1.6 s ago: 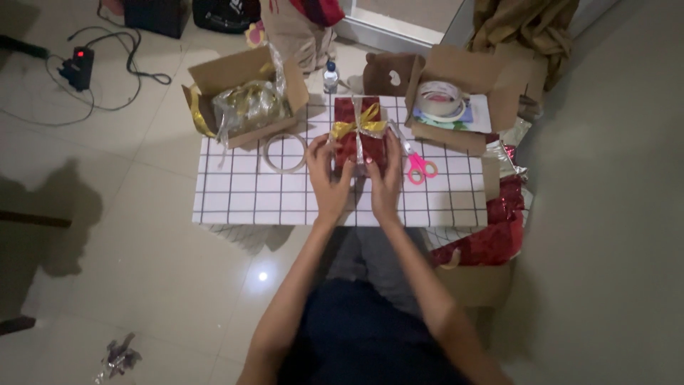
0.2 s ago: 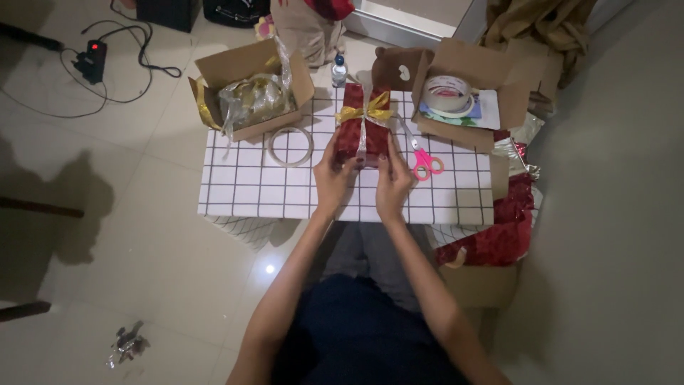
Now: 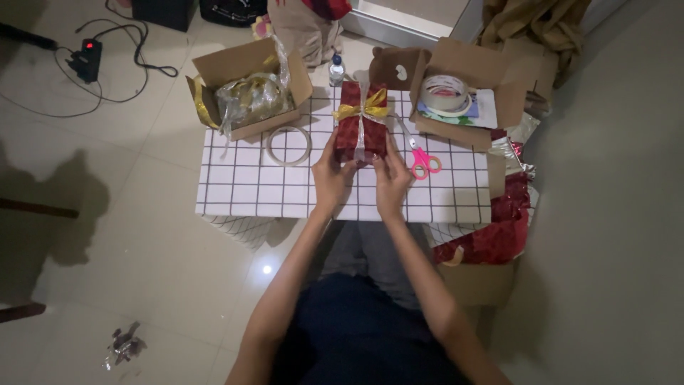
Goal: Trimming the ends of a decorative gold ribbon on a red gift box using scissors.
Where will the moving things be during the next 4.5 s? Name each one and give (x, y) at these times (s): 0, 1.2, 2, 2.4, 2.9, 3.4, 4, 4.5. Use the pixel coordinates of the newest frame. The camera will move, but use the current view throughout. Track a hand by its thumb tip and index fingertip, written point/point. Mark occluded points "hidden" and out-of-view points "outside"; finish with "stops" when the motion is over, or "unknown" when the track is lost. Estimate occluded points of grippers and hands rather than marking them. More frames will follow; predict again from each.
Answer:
left hand: (366, 159)/(340, 125) (362, 163)/(342, 128) (360, 157)/(344, 136) (362, 155)/(341, 132) (362, 143)/(346, 128) (375, 143)/(342, 109) (375, 142)/(348, 121) (379, 153)/(341, 123)
right hand: (376, 156)/(388, 134) (372, 156)/(393, 134) (374, 157)/(392, 136) (372, 160)/(386, 135) (373, 163)/(377, 143) (372, 162)/(400, 131) stops

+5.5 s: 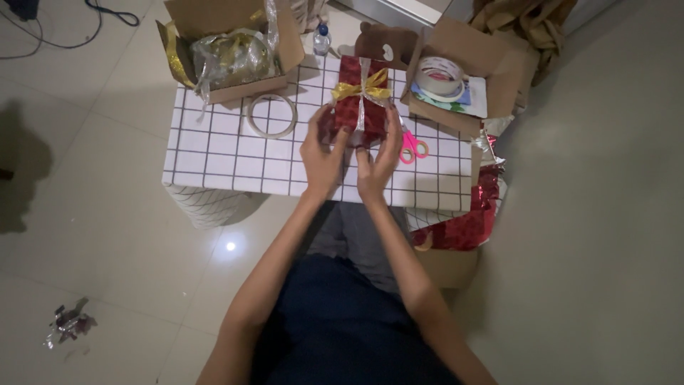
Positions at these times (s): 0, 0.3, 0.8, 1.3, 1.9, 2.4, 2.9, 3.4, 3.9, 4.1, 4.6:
open cardboard ribbon box: (232, 48) (232, 48) (231, 41) (267, 68) stops
bundle of gold and silver ribbons in clear plastic: (234, 58) (234, 58) (234, 58) (234, 58) (266, 76) (276, 77) (260, 55) (252, 35) (275, 67) (280, 73) (280, 69)
left hand: (352, 128)/(333, 102) (298, 84)/(294, 74) (279, 98)/(284, 61) (292, 115)/(304, 107) (267, 73)/(272, 69) (277, 83)/(263, 67) (275, 56)/(271, 50) (278, 43)/(279, 26) (266, 62)/(275, 63) (279, 72)/(279, 57) (274, 77)/(290, 52)

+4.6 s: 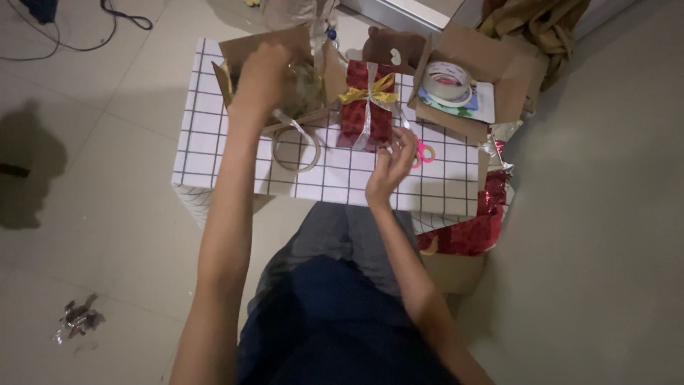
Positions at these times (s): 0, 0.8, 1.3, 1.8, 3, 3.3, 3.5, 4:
bundle of gold and silver ribbons in clear plastic: (299, 81) (299, 87) (296, 90) (295, 92) (267, 92) stops
left hand: (286, 83)/(302, 58) (313, 41)/(323, 23) (305, 79)/(306, 59) (303, 92)/(296, 85) (312, 99)/(314, 70) (315, 97)/(321, 81) (304, 84)/(324, 75) (313, 95)/(321, 85)
right hand: (382, 152)/(396, 126) (381, 152)/(393, 127) (382, 150)/(395, 127) (393, 139)/(405, 117) (357, 97)/(350, 87) stops

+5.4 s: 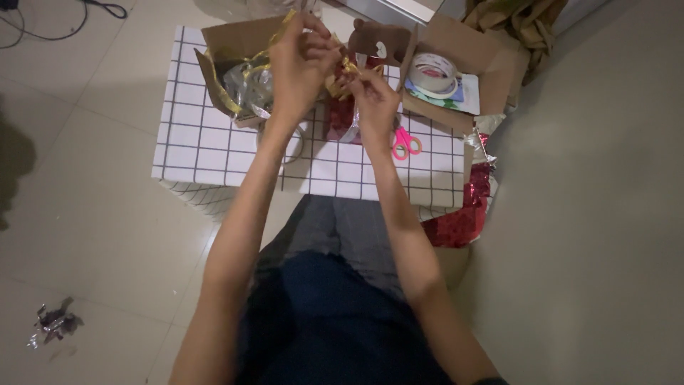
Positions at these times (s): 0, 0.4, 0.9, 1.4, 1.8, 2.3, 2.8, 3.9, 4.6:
short gold ribbon piece: (344, 66) (364, 72) (378, 118) (372, 125) (371, 125) (371, 128) (378, 125) (374, 117) (375, 114)
left hand: (337, 56)/(329, 34) (348, 75)/(340, 51) (372, 121)/(371, 104) (365, 122)/(368, 118) (363, 124)/(368, 120) (368, 125)/(369, 123) (372, 127)/(380, 120) (368, 125)/(370, 117) (367, 124)/(371, 113)
right hand: (351, 83)/(353, 70) (377, 78)/(379, 67) (387, 121)/(385, 115) (375, 128)/(381, 118) (370, 130)/(374, 123) (369, 136)/(375, 125) (377, 136)/(379, 125) (373, 132)/(376, 122) (372, 127)/(376, 117)

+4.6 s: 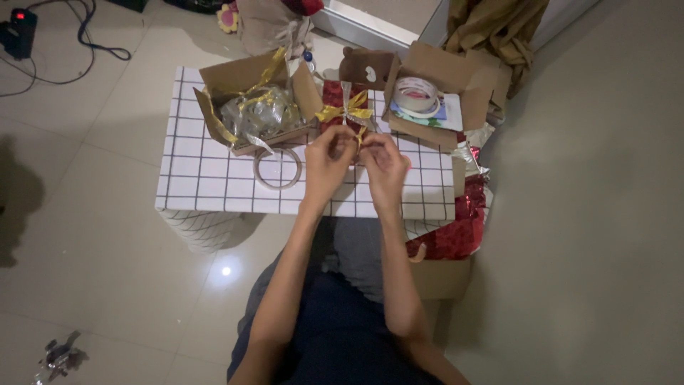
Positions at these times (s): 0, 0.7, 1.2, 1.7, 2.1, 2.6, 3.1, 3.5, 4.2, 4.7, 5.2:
left hand: (355, 146)/(357, 137) (349, 145)/(349, 133) (350, 135)/(344, 129) (342, 131)/(337, 123) (338, 136)/(333, 130) (338, 129)/(334, 130) (339, 132)/(332, 138) (356, 138)/(345, 142) (364, 138)/(347, 137) (359, 139)/(331, 134) (367, 145)/(336, 141)
right hand: (359, 149)/(362, 140) (354, 151)/(358, 139) (362, 145)/(362, 137) (363, 153)/(367, 137) (362, 150)/(371, 133) (373, 142)/(381, 140) (378, 139)/(385, 131) (359, 144)/(365, 136) (372, 141)/(375, 137) (367, 143)/(371, 139) (378, 141)/(382, 141)

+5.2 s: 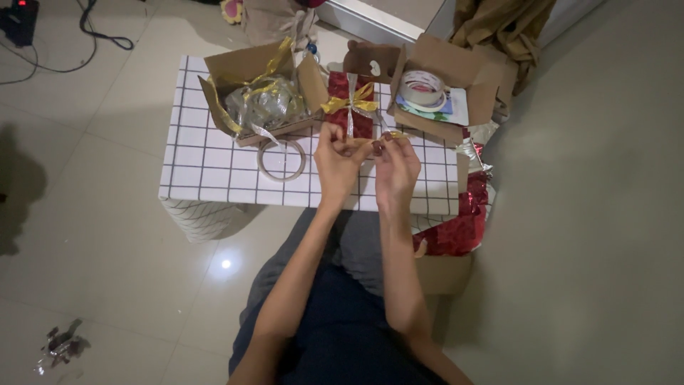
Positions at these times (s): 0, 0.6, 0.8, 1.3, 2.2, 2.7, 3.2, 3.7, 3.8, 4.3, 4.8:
short gold ribbon piece: (374, 140) (375, 136) (372, 134) (369, 134) (369, 136) (369, 140) (364, 149) (363, 151) (364, 151) (368, 149) (371, 147)
left hand: (376, 142)/(344, 137) (368, 132)/(340, 135) (369, 131)/(338, 126) (374, 139)/(351, 119) (347, 130)/(337, 126) (343, 131)/(340, 126) (351, 127)/(352, 123) (353, 134)/(350, 118) (354, 134)/(349, 122) (360, 136)/(363, 127) (374, 151)/(372, 132)
right hand: (387, 138)/(392, 138) (397, 138)/(401, 135) (387, 137)/(393, 132) (381, 139)/(386, 135) (384, 139)/(392, 143) (391, 136)/(394, 142) (384, 135)/(383, 129) (376, 139)/(384, 134) (377, 140)/(386, 133) (380, 138)/(384, 126) (373, 143)/(390, 122)

